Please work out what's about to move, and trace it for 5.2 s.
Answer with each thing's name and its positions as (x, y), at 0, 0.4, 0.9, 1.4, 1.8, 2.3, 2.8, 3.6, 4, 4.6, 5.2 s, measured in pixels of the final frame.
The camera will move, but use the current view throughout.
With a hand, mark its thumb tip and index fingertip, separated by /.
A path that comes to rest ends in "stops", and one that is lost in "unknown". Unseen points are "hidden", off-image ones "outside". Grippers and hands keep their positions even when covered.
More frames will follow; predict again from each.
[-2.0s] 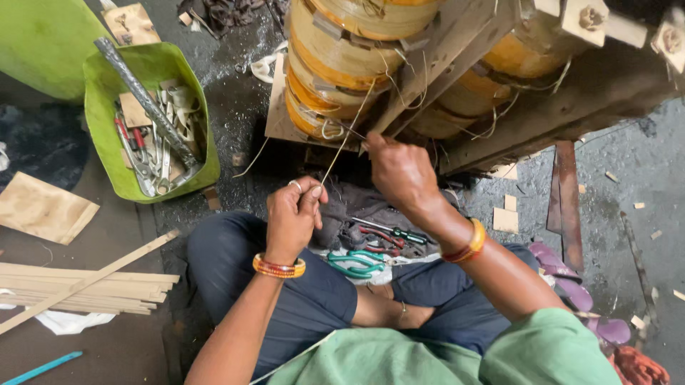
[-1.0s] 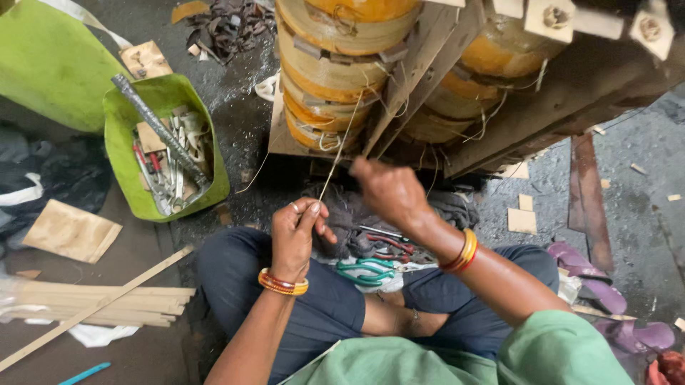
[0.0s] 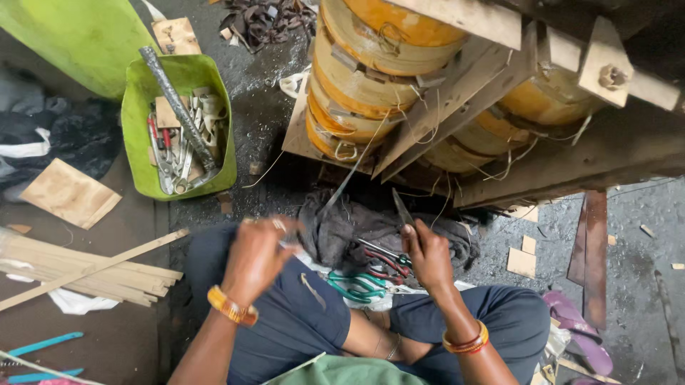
small metal scraping blade: (404, 211) (360, 169) (340, 182) (319, 196) (325, 194) (325, 230) (326, 269) (387, 255) (425, 273) stops
green-handled wire cutters: (359, 282) (359, 282) (359, 282) (359, 282) (359, 282) (359, 282) (359, 282) (359, 282) (378, 274) (344, 244) (384, 273)
thin coil lead wire: (356, 166) (353, 163) (357, 153) (362, 152) (337, 178) stops
thin coil lead wire: (345, 153) (345, 153) (338, 170) (338, 178) (333, 190) (338, 207) (339, 214) (329, 202) (337, 198) (330, 197) (331, 194)
left hand: (299, 247)/(299, 231) (322, 188)/(325, 163) (328, 204)/(333, 180) (324, 210)/(332, 197) (321, 232)/(332, 237) (324, 256)/(334, 263) (327, 262)/(338, 268) (339, 176)/(347, 184) (329, 236)/(339, 249) (322, 237)/(331, 255) (287, 360)/(284, 336)
right hand: (407, 226)/(408, 238) (367, 187)/(368, 184) (361, 184)/(354, 173) (351, 201)/(350, 195) (349, 220)/(349, 212) (354, 243)/(351, 236) (359, 256)/(360, 252) (401, 278)/(399, 270) (359, 287)/(359, 274) (342, 255)/(342, 252) (380, 287)/(382, 278)

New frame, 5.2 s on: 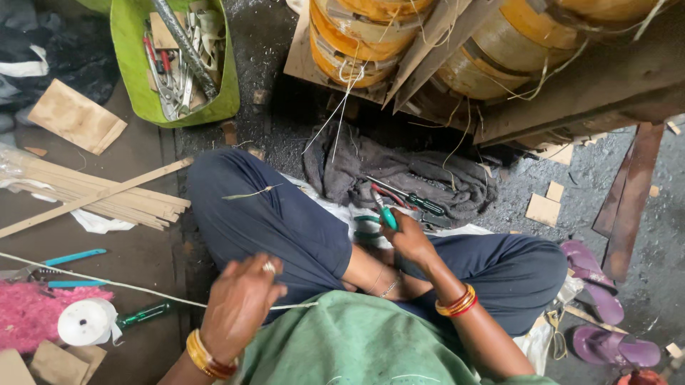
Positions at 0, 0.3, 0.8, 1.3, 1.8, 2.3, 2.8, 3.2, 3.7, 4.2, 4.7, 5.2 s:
green-handled wire cutters: (386, 215) (397, 211) (406, 211) (407, 204) (403, 200) (405, 200) (391, 211) (381, 202) (382, 206) (367, 217) stops
long white insulating sleeve: (166, 296) (186, 290) (209, 317) (204, 301) (219, 269) (218, 262) (218, 261) (217, 260) (216, 264) (223, 272) (241, 280) (241, 280)
thin coil lead wire: (345, 98) (345, 98) (345, 98) (345, 98) (345, 98) (345, 98) (345, 98) (345, 98) (345, 98) (345, 98) (345, 98) (373, 97)
short white sleeve piece: hidden hidden hidden hidden hidden hidden hidden hidden hidden (407, 165) (361, 173) (345, 185)
short white sleeve piece: hidden hidden hidden hidden hidden hidden hidden hidden hidden hidden (299, 109) (339, 132)
left hand: (278, 289)/(276, 265) (286, 269)/(294, 248) (379, 195)/(388, 194) (383, 192)/(392, 194) (386, 190)/(402, 178) (386, 191)/(404, 182) (384, 169)/(400, 151) (387, 167)/(403, 148) (388, 162)/(402, 144) (385, 185)/(402, 181) (323, 108)/(326, 109) (366, 140)/(364, 139)
right hand: (381, 229)/(384, 220) (387, 220)/(389, 219) (393, 221)/(397, 202) (396, 214)/(402, 200) (396, 211)/(400, 191) (399, 211)/(404, 194) (388, 221)/(390, 212) (378, 214)/(387, 198) (371, 220)/(383, 201) (412, 169)/(406, 162) (365, 157)/(364, 150) (346, 179)/(341, 168)

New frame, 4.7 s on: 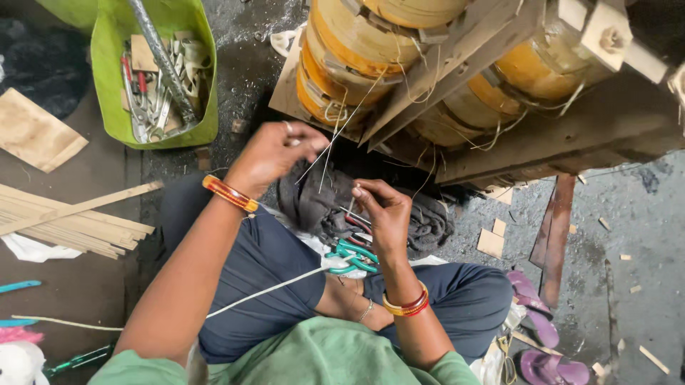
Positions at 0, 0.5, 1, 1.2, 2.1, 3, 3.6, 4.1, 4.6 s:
thin coil lead wire: (345, 124) (371, 136) (368, 136) (366, 132) (366, 130) (365, 125) (368, 116) stops
short white sleeve piece: (351, 205) (336, 217) (339, 212) (338, 212) (364, 119) (371, 100) (375, 87) (380, 85) (383, 74)
short white sleeve piece: (294, 142) (334, 166) (334, 164) (331, 164) hidden hidden hidden hidden hidden
left hand: (318, 142)/(320, 144) (359, 175)/(357, 174) (357, 170)/(355, 169) (355, 170)/(353, 169) (370, 92)/(361, 88) (384, 96)/(371, 94) (380, 92)/(375, 88) (380, 83)/(377, 83) (386, 73)/(376, 72)
right hand: (356, 190)/(355, 183) (338, 211)/(333, 200) (342, 208)/(335, 199) (340, 208)/(334, 199) (352, 128)/(349, 125) (361, 128)/(348, 129) (360, 129)/(351, 134) (360, 131)/(353, 138) (358, 134)/(352, 143)

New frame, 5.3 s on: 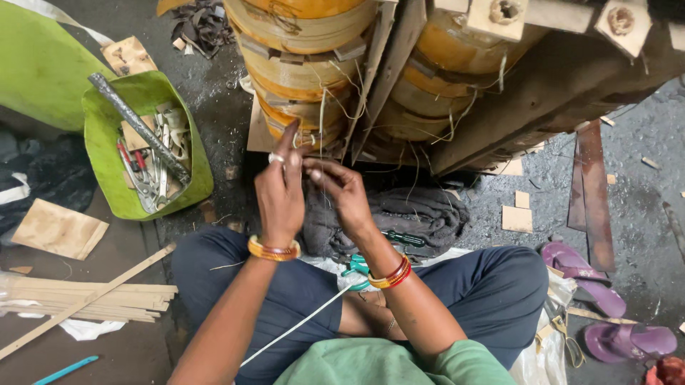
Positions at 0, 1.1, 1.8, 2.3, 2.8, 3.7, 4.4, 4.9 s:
thin coil lead wire: hidden (298, 177) (303, 186) (308, 167) (307, 149) (305, 156) (306, 162) (304, 163)
short white sleeve piece: hidden (311, 217) (312, 225) (311, 190) (310, 179) (305, 167) (308, 135) (305, 127)
left hand: (297, 150)/(291, 128) (301, 143)/(306, 145) (303, 145)/(311, 149) (310, 147)/(312, 151) (311, 154)/(315, 152) (314, 146)/(309, 148) (316, 143)/(304, 139) (315, 132)/(307, 132)
right hand: (316, 174)/(306, 167) (314, 209)/(311, 204) (312, 220)/(310, 210) (312, 184)/(317, 175) (310, 165)/(316, 162) (304, 178)/(303, 176) (309, 178)/(305, 182) (307, 182)/(305, 187)

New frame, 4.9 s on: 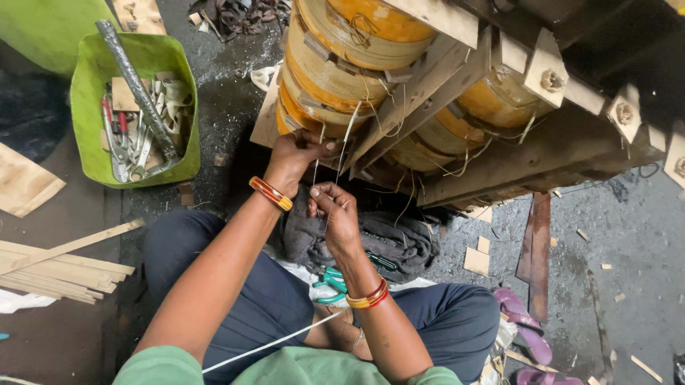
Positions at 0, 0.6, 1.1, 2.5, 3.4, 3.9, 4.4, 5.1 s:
thin coil lead wire: (341, 157) (341, 157) (353, 144) (359, 125) (354, 129) stops
thin coil lead wire: (316, 171) (325, 177) (324, 191) (348, 138) stops
left hand: (330, 144)/(321, 142) (315, 145)/(308, 134) (356, 121)/(346, 118) (345, 131)/(349, 123) (344, 133)/(349, 122) (351, 141)/(347, 132) (347, 140)/(346, 127) (343, 132)/(348, 123)
right hand: (314, 190)/(310, 195) (343, 178)/(336, 174) (346, 153)/(344, 147) (360, 135)/(360, 131) (360, 135)/(361, 135) (364, 138)/(364, 137) (363, 140)/(363, 138) (358, 135)/(361, 134)

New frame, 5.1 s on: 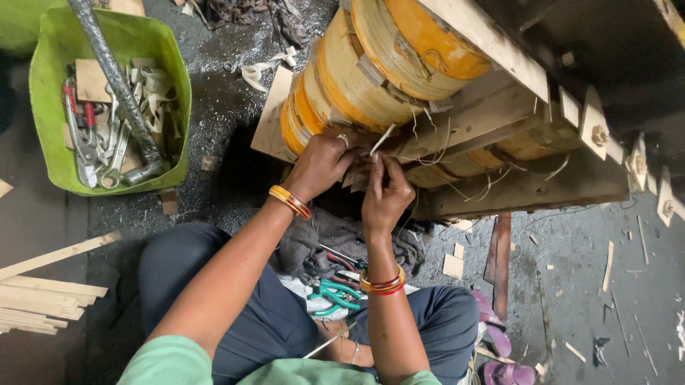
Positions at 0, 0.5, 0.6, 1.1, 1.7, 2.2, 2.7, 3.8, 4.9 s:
thin coil lead wire: (372, 156) (397, 160) (383, 154) (395, 168) (385, 154) (378, 151) stops
thin coil lead wire: (362, 163) (340, 196) (351, 200) (347, 199) (374, 161) (363, 168) (355, 175) (375, 189) (366, 201)
left hand: (359, 152)/(365, 143) (364, 149)/(356, 148) (359, 146)/(357, 144) (371, 144)/(377, 138) stops

